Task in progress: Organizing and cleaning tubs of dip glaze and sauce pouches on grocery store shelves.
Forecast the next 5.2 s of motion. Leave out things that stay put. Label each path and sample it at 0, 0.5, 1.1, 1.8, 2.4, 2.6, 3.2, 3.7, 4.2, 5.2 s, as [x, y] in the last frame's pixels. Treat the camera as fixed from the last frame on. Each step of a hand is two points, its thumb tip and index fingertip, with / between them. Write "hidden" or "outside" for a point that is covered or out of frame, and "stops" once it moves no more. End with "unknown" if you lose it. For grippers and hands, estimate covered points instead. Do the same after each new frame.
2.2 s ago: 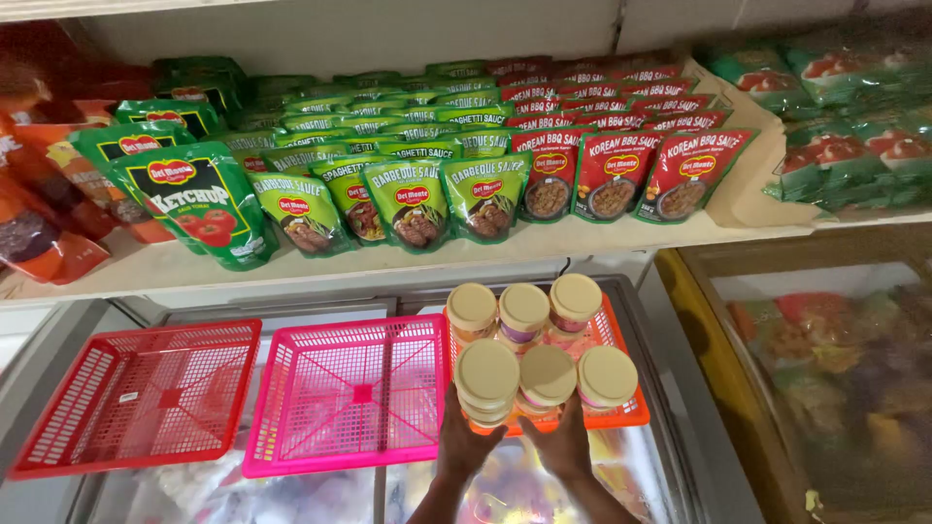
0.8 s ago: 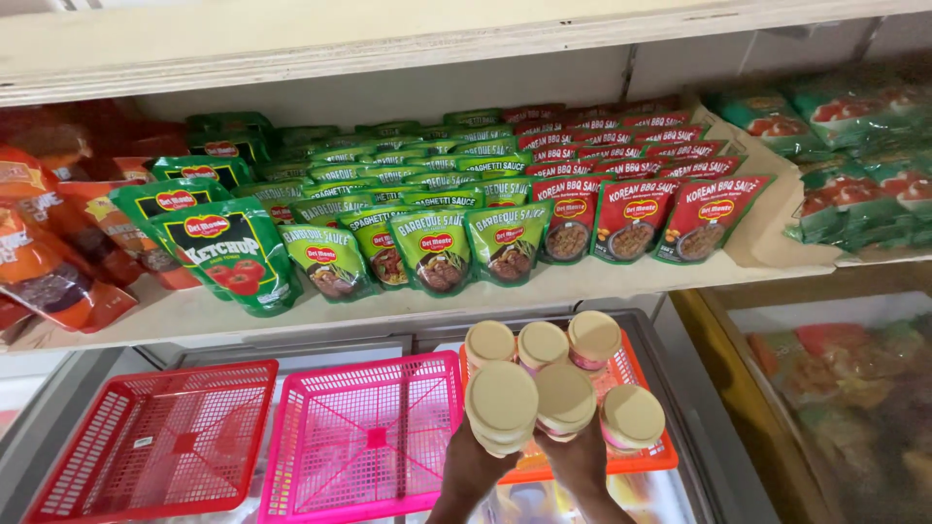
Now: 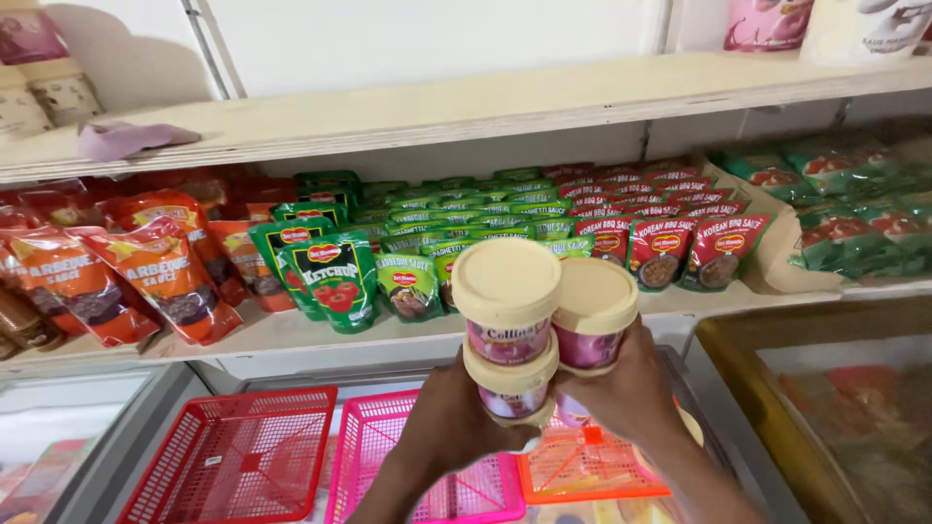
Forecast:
pink dip glaze tub: [507, 301] outside outside outside outside outside stops
stacked pink and cream glaze tubs: [513, 393] [479, 168] outside [249, 20] [252, 13] [258, 36] stops
stack of two pink glaze tubs: [590, 332] [590, 95] outside [341, 16] [340, 10] [343, 38] stops
stack of two pink glaze tubs: [689, 428] [689, 428] [689, 428] [689, 428] [689, 428] [689, 428] [689, 428] [666, 430] [664, 407] outside
left hand: [539, 434]/[514, 349] [503, 227]/[474, 155] [364, 30]/outside [278, 46]/[246, 27] [283, 49]/[250, 21] [293, 33]/outside [621, 351]/[604, 323] [689, 475]/[626, 409] [687, 427]/[651, 389] outside
right hand: [549, 377]/[594, 302] [540, 137]/[597, 64] outside [303, 35]/[347, 9] [321, 48]/[368, 12] [334, 64]/outside [624, 300]/[626, 267] [701, 431]/[689, 425] [697, 408]/[675, 405] outside

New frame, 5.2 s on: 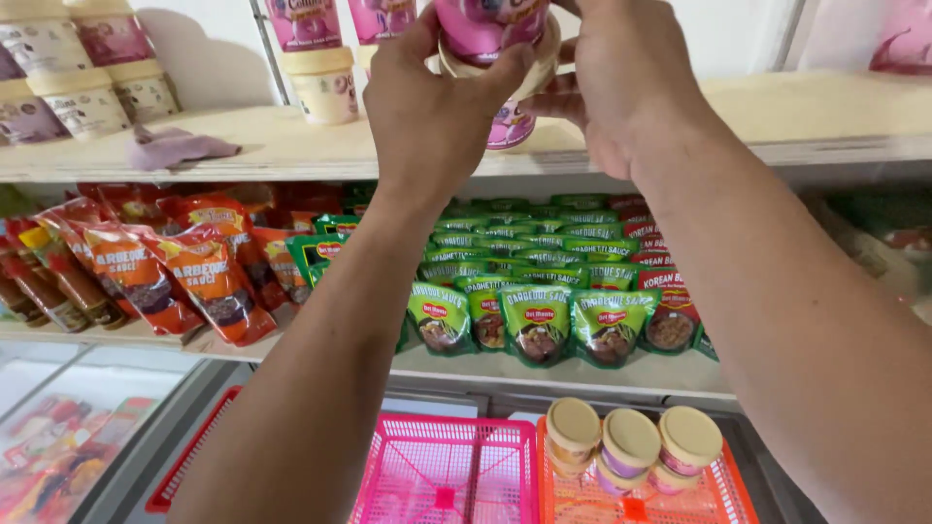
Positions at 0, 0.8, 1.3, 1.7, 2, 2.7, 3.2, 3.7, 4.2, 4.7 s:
stack of two pink glaze tubs: [498, 65] [455, 31] stops
stack of two yellow glaze tubs: [572, 435] [572, 435] [572, 435] [559, 414] [559, 413] [561, 433] [559, 426] [561, 420] [537, 393] [524, 138]
stack of two pink glaze tubs: [684, 447] [684, 447] [677, 435] [671, 426] [673, 425] [685, 450] [677, 457] [675, 448] [639, 382] [685, 89]
left hand: [524, 51]/[479, 18] [466, 28]/[433, 35] [584, 386]/[569, 369] [585, 452]/[527, 400] [588, 451]/[536, 401] [587, 462]/[543, 428] [580, 452]/[543, 418] [587, 444]/[554, 402] [566, 445]/[527, 377] [553, 208]/[515, 144]
right hand: outside [496, 8]/[484, 29] [625, 361]/[628, 348] [658, 458]/[731, 432] [639, 460]/[680, 425] [641, 471]/[662, 442] [638, 476]/[663, 450] [637, 475]/[665, 443] [599, 439]/[648, 380] [627, 153]/[671, 100]

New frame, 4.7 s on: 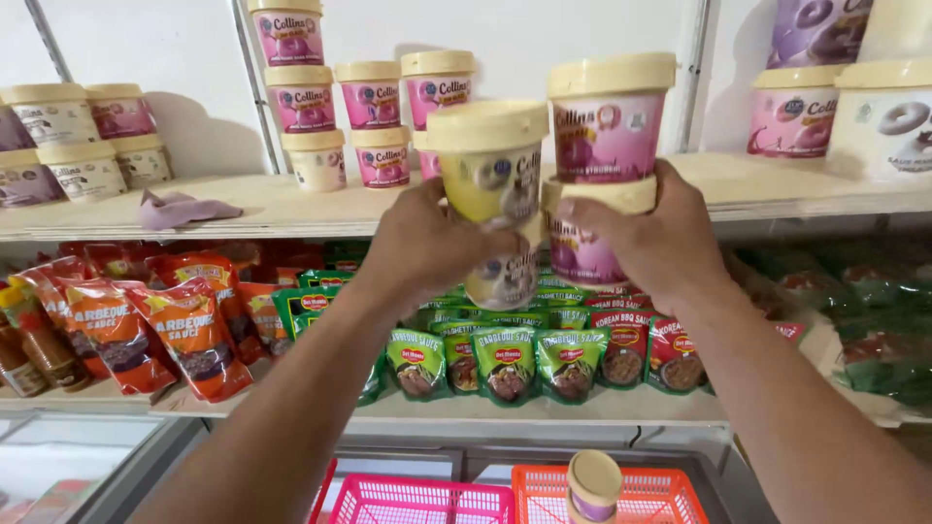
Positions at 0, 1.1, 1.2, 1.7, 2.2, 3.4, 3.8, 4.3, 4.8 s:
stack of two yellow glaze tubs: [494, 201] [516, 105] [516, 104] [518, 106] [508, 101] stops
stack of two pink glaze tubs: [604, 169] [591, 103] [595, 102] [594, 104] [593, 155] stops
stack of two purple glaze tubs: [594, 486] [594, 486] [594, 486] [594, 486] [594, 486] [582, 479] [575, 482] [573, 429] [606, 131]
left hand: [519, 251]/[486, 204] [553, 129]/[504, 132] [546, 132]/[495, 124] [528, 149]/[489, 132] [568, 276]/[557, 257] [570, 477]/[567, 475] [566, 490]/[560, 482] [567, 453]/[533, 434] [609, 159]/[545, 141]
right hand: [569, 212]/[596, 175] [558, 126]/[581, 120] [556, 124]/[574, 117] [562, 133]/[594, 110] [605, 227]/[626, 197] [589, 485]/[586, 482] [582, 498]/[579, 489] [590, 456]/[589, 437] [632, 129]/[616, 126]

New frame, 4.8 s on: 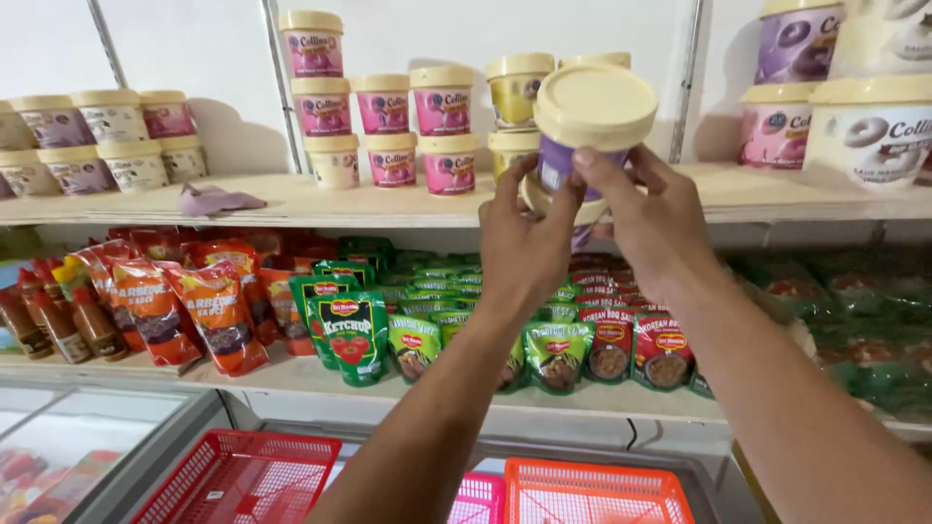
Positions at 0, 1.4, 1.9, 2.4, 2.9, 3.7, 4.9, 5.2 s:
stack of two purple glaze tubs: [585, 153] [559, 137] stops
lilac cleaning cloth: [217, 201] [217, 201] [228, 174] [239, 148] [285, 137] [230, 179] [173, 187] [217, 160]
left hand: [574, 178]/[530, 161] [498, 193]/[481, 151] [223, 187]/[212, 178] [195, 132]/[207, 131] [167, 174]/[173, 160] [95, 176]/[104, 185] [27, 153]/[47, 149] outside/[25, 141]
right hand: [592, 154]/[588, 150] [509, 151]/[598, 90] [337, 206]/[336, 152] [228, 188]/[249, 149] [243, 138]/[268, 125] [187, 171]/[196, 174] [132, 191]/[154, 217] [165, 142]/[185, 155]

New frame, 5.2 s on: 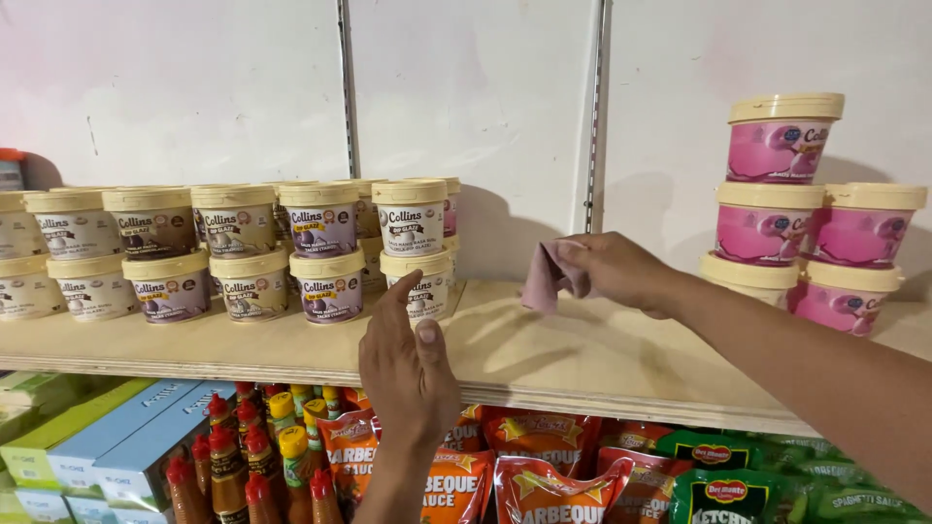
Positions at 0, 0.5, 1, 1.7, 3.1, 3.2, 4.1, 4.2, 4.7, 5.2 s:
pink dip glaze tub: [781, 138] [781, 138] [781, 138] [781, 138] [781, 138] [781, 138] [746, 102] [716, 150] [646, 300] [665, 305]
lilac cleaning cloth: [549, 275] [652, 287] [649, 308] [526, 227] outside outside outside outside [771, 299] [836, 298]
left hand: [422, 319]/[415, 274] [433, 314]/[424, 281] [451, 310]/[443, 301] [456, 313]/[435, 294] [716, 230]/[653, 262] [787, 217]/[690, 239] [846, 147]/[777, 124] [804, 208]/[750, 144] [713, 367]/[652, 278] [705, 366]/[668, 273]
right hand: [548, 262]/[534, 273] [637, 307]/[595, 297] [626, 278]/[571, 274] [521, 242]/[496, 223] [810, 341]/[846, 361] [823, 341]/[884, 377] [893, 312]/[868, 335] [907, 311]/[883, 325] [702, 291]/[698, 251] [768, 266]/[771, 229]

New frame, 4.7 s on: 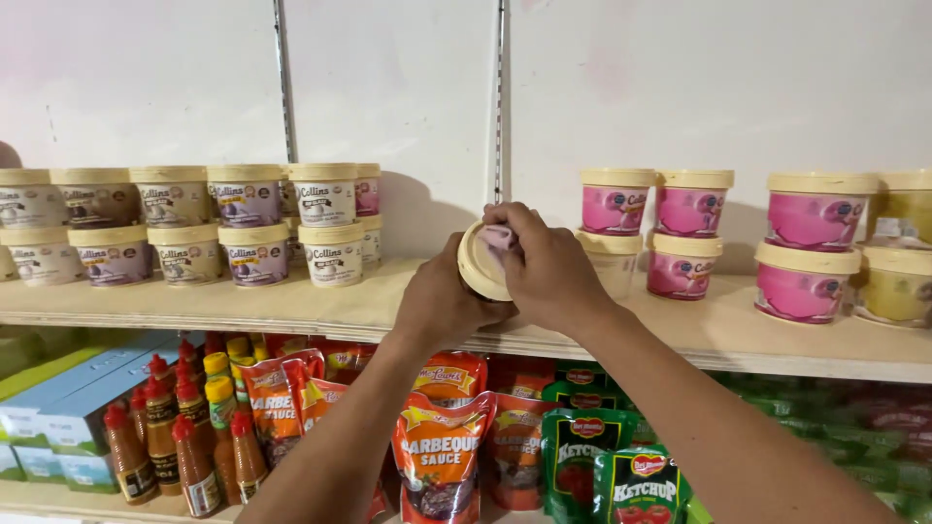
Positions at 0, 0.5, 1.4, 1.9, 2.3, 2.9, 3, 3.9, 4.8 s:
pink dip glaze tub: [489, 263] [505, 267] [490, 268] [504, 267] [502, 264] [492, 254] [487, 252] [432, 255] [413, 238]
lilac cleaning cloth: [498, 239] [514, 227] [488, 244] [550, 230] [538, 223] [504, 292] [534, 251] [461, 271] [436, 265]
left hand: [514, 308]/[480, 242] [510, 307]/[488, 237] [502, 305]/[480, 247] [504, 306]/[489, 239] [505, 302]/[485, 238] [504, 302]/[468, 251] [499, 292]/[470, 248] [340, 279]/[326, 266] [330, 277]/[327, 295]
right hand: [499, 247]/[495, 216] [527, 224]/[522, 195] [510, 242]/[484, 218] [560, 232]/[534, 218] [544, 235]/[533, 229] [509, 292]/[501, 279] [534, 268]/[526, 249] [429, 260]/[436, 228] [410, 231]/[413, 214]

